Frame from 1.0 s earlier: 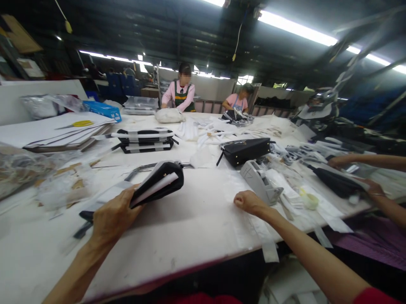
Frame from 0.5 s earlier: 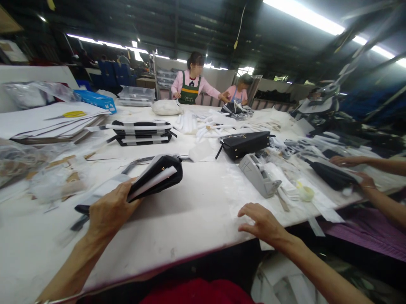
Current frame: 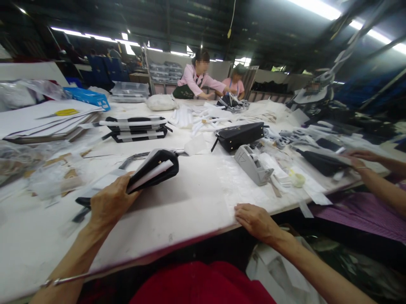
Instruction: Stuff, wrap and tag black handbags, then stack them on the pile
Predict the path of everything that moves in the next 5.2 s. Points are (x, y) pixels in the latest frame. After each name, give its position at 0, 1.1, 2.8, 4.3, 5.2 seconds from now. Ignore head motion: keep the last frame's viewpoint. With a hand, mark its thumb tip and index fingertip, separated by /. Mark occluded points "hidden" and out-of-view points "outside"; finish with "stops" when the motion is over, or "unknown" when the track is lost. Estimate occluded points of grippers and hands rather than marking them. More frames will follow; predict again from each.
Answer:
black handbag with white foam padding: (142, 175) (144, 175) (142, 173) (132, 170) (181, 174)
white tissue strip: (230, 191) (230, 191) (230, 191) (214, 190) (194, 204)
left hand: (138, 184)/(129, 172) (137, 185)/(132, 172) (137, 182)/(128, 171) (121, 184)/(114, 173) (182, 178)/(186, 169)
right hand: (238, 218)/(235, 216) (260, 270)/(253, 261) unknown

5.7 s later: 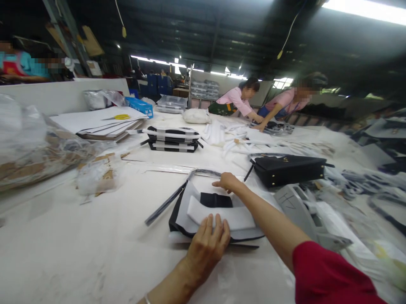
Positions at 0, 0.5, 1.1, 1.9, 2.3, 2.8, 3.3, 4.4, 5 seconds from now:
black handbag with white foam padding: (214, 213) (214, 213) (209, 219) (207, 222) (199, 220) (195, 219) stops
white tissue strip: (225, 269) (213, 275) (194, 284) (223, 234) outside outside outside outside outside
left hand: (223, 235)/(227, 223) (222, 232)/(226, 221) (209, 236)/(216, 226) (205, 230)/(214, 221) (200, 238)/(204, 233) (198, 239)/(205, 231) (206, 254)/(205, 232) (204, 234)/(203, 234) (207, 246)/(218, 234)

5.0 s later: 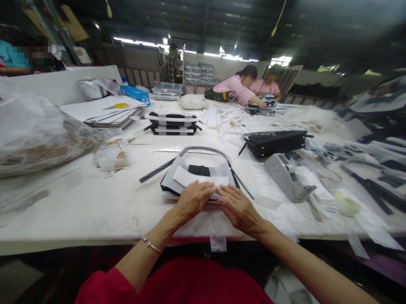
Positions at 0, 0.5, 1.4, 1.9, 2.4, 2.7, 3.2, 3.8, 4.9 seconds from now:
white tissue strip: (218, 221) (218, 218) (220, 198) (217, 202) (218, 219) (225, 230) (220, 192) (220, 187) (222, 189)
left hand: (208, 196)/(216, 187) (209, 200)/(218, 195) (206, 198)/(217, 194) (217, 200)/(216, 190) (212, 199)/(216, 196) (213, 199)/(216, 197) (217, 200)/(216, 197) (219, 193)/(218, 186) (223, 208)/(222, 190)
right hand: (223, 206)/(217, 202) (231, 247)/(218, 240) (224, 196)/(224, 196) (218, 198)/(217, 199) (231, 242)/(218, 236) (231, 221)/(221, 225) (216, 182)/(221, 187) (215, 179)/(216, 180) (214, 180)/(216, 180)

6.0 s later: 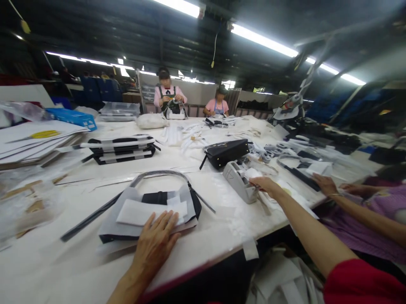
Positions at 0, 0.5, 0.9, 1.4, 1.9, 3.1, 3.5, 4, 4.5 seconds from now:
black handbag with white foam padding: (151, 215) (151, 213) (154, 216) (156, 214) (155, 215) (153, 214) (154, 213) (160, 212) (156, 218)
white tissue strip: (178, 210) (178, 209) (179, 212) (180, 212) (180, 211) (174, 209) (173, 206) (180, 202) (181, 206)
piece of clear tape: hidden (263, 193) (227, 197) (169, 203) (174, 196) hidden hidden hidden hidden
left hand: (176, 230)/(179, 215) (176, 230)/(179, 215) (176, 231)/(179, 216) (177, 232)/(179, 216) (176, 229)/(178, 216) (175, 229)/(177, 218) (165, 234)/(170, 223) (143, 231)/(137, 215) (131, 237)/(135, 223)

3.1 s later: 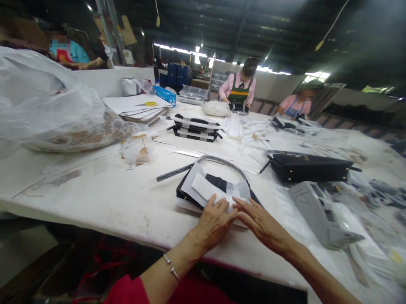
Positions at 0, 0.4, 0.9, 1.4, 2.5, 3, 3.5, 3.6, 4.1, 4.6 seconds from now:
black handbag with white foam padding: (216, 193) (218, 193) (224, 196) (221, 199) (219, 194) (218, 194) (226, 195) (225, 195) (223, 195) (219, 194)
left hand: (234, 219)/(238, 210) (226, 218)/(232, 211) (208, 204)/(206, 188) (201, 204)/(205, 194) (193, 214)/(206, 203) (191, 211)/(208, 203) (197, 212)/(218, 205) (196, 212)/(217, 205) (196, 212)/(211, 202) (192, 211)/(203, 203)
right hand: (239, 213)/(232, 200) (226, 223)/(225, 202) (242, 218)/(235, 208) (207, 212)/(202, 197) (302, 246)/(293, 245) outside unknown

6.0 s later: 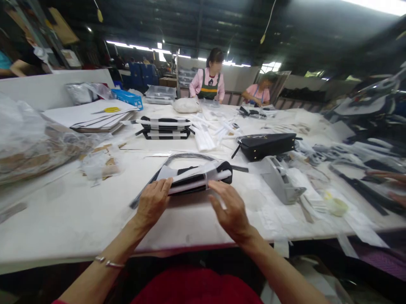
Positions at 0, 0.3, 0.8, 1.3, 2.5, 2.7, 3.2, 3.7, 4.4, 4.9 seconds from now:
black handbag with white foam padding: (192, 177) (185, 170) (180, 164) (179, 164) (188, 180) (187, 180) (187, 180) (195, 181) (198, 183) (198, 183)
white tissue strip: (211, 175) (197, 162) (187, 158) (180, 161) (208, 182) stops
white tissue strip: (220, 228) (231, 225) (209, 225) (197, 210) (189, 225) (194, 223) (185, 215) (187, 216) (188, 216) (182, 222)
left hand: (166, 190)/(171, 179) (160, 187)/(160, 176) (157, 186)/(154, 176) (155, 191)/(150, 181) (176, 197)/(183, 187) (176, 197)/(184, 187) (176, 196)/(183, 186) (173, 200)/(174, 182) (177, 199)/(182, 189) (178, 197)/(183, 188)
right hand: (212, 198)/(207, 185) (219, 220)/(224, 201) (233, 184)/(235, 179) (197, 169)/(195, 164) (180, 160)/(186, 159) (178, 158)/(181, 158) (170, 152)/(174, 151) (179, 189)/(175, 190) (197, 211)/(192, 209) (188, 222)/(189, 215)

